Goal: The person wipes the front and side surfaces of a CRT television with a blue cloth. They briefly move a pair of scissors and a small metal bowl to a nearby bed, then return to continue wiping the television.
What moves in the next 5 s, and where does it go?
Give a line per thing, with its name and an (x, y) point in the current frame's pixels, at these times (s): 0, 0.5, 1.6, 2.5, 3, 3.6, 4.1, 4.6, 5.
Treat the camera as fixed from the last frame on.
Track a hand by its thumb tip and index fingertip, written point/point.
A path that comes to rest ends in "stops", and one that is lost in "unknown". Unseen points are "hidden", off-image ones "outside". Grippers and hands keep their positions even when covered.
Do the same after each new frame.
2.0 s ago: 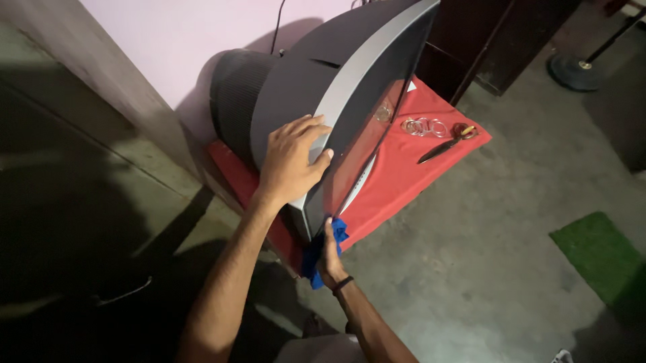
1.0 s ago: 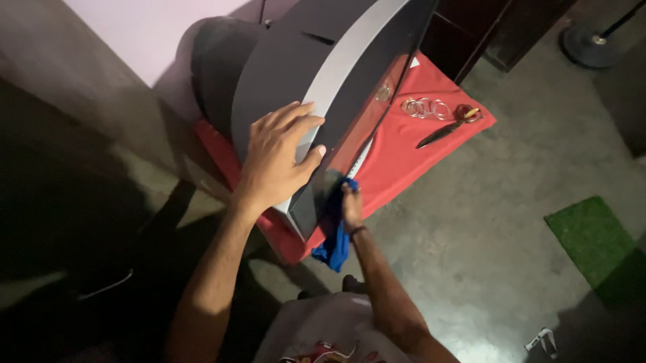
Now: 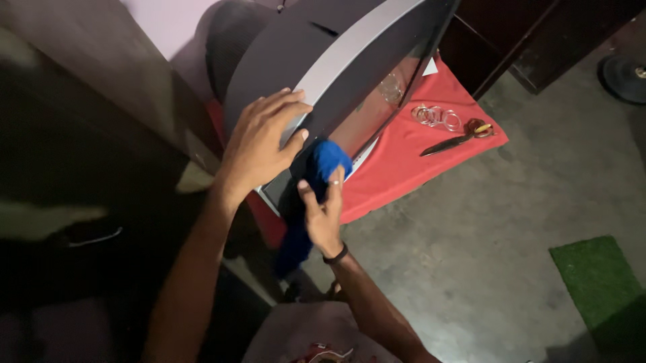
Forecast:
blue cloth: (321, 182) (315, 200) (326, 152) (344, 160) (330, 178) (307, 194) (336, 179) (351, 181) (352, 180)
left hand: (303, 134)/(307, 109) (293, 133)/(294, 105) (286, 126)/(283, 94) (277, 129)/(280, 100) (262, 117)/(263, 89) (288, 104)/(276, 67) (294, 108)/(284, 65) (302, 100)/(301, 64) (310, 99)/(309, 67)
right hand: (305, 184)/(327, 160) (307, 205)/(326, 187) (265, 197)/(295, 147) (398, 79)/(380, 64) (310, 172)/(309, 174) (319, 184)/(317, 183) (350, 142)/(363, 130) (373, 143)/(387, 132) (387, 134)/(394, 132)

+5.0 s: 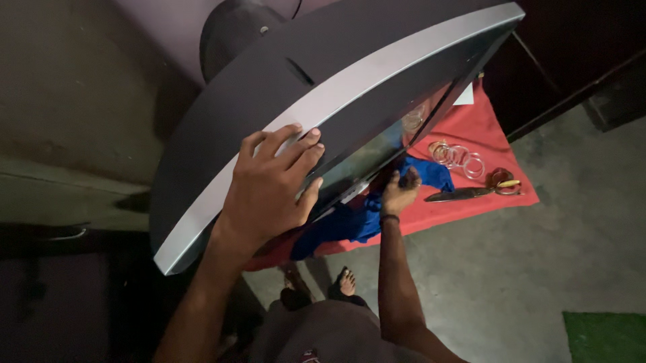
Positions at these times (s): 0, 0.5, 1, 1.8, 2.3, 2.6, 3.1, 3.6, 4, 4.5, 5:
blue cloth: (358, 217) (357, 207) (349, 197) (340, 216) (327, 231) (322, 246) (339, 245) (356, 205) (333, 233) (311, 249) (356, 255)
left hand: (317, 181)/(318, 149) (308, 178)/(307, 147) (302, 174)/(298, 141) (309, 188)/(303, 148) (314, 182)/(310, 142) (322, 177)/(319, 138) (323, 178)/(319, 135) (327, 177)/(324, 133) (322, 174)/(319, 134) (323, 165)/(319, 128) (322, 163)/(313, 121)
right hand: (397, 172)/(404, 170) (409, 152)/(390, 142) (323, 201)/(322, 191) (314, 213)/(315, 203) (288, 241)/(285, 234) (285, 251)/(281, 250) (388, 202)/(384, 196) (341, 200)/(333, 197) (296, 236)/(294, 233) (322, 246)/(312, 249) (370, 241)/(362, 238)

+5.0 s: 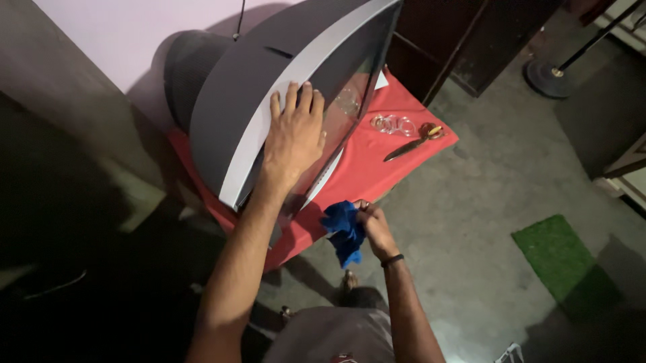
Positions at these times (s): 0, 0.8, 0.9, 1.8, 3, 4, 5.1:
blue cloth: (344, 230) (351, 228) (352, 229) (332, 205) (330, 13) (312, 45) (312, 45)
left hand: (321, 132)/(315, 93) (371, 208)/(368, 189) (367, 200)/(361, 189) (348, 192)/(341, 159) (343, 60)/(310, 8) (366, 155)/(356, 138) (364, 165)/(354, 154)
right hand: (357, 216)/(349, 214) (373, 202)/(367, 192) (375, 199)/(369, 189) (358, 191)/(355, 186) (368, 135)/(365, 130) (389, 190)/(383, 184) (375, 172)/(378, 168)

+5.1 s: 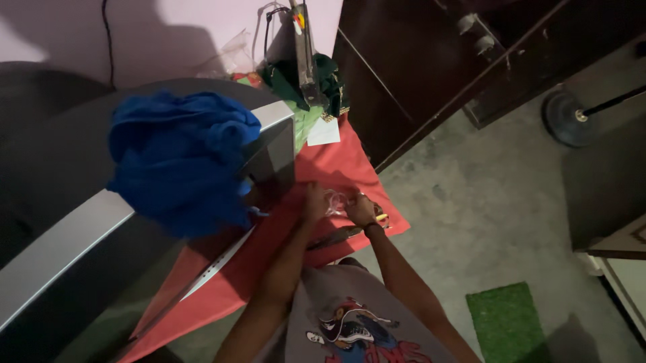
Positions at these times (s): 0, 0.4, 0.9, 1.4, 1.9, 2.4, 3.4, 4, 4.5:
large brass-handled scissors: (349, 231) (349, 231) (349, 231) (349, 231) (349, 231) (349, 231) (354, 213) (364, 243) (397, 276)
bunch of metal bangles: (336, 203) (333, 204) (329, 203) (326, 207) (324, 214) (321, 201) (313, 205) (318, 198) (366, 224)
left hand: (332, 195)/(323, 181) (331, 188)/(328, 173) (336, 187)/(333, 176) (318, 201)/(322, 186) (321, 206)/(324, 202) (317, 195)/(324, 194) (312, 203)/(311, 196) (320, 200)/(320, 189) (357, 224)/(360, 219)
right hand: (343, 203)/(348, 198) (331, 203)/(340, 201) (331, 207)/(334, 201) (336, 201)/(338, 196) (340, 199)/(344, 198) (324, 210)/(330, 208) (343, 220)/(340, 204) (357, 252)/(361, 245) (380, 263)/(382, 266)

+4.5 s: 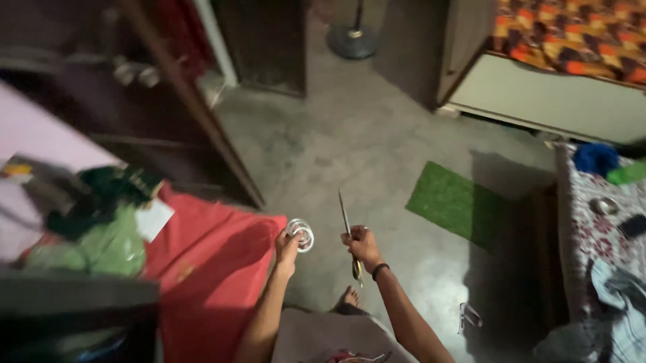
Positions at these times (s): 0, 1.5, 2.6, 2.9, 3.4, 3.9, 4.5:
large brass-handled scissors: (350, 240) (633, 249) outside outside outside outside outside
bunch of metal bangles: (300, 235) (594, 205) outside outside outside outside outside
left hand: (302, 234)/(299, 229) (596, 206)/(598, 206) outside outside outside outside outside
right hand: (342, 236)/(346, 235) (624, 249)/(620, 252) outside outside outside outside outside

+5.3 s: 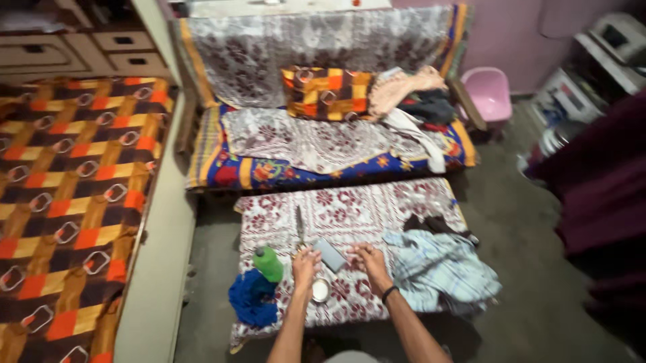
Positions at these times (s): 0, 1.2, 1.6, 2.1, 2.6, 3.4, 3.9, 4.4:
left hand: (314, 251)/(312, 245) outside outside outside unknown
right hand: (357, 247)/(352, 243) outside outside unknown

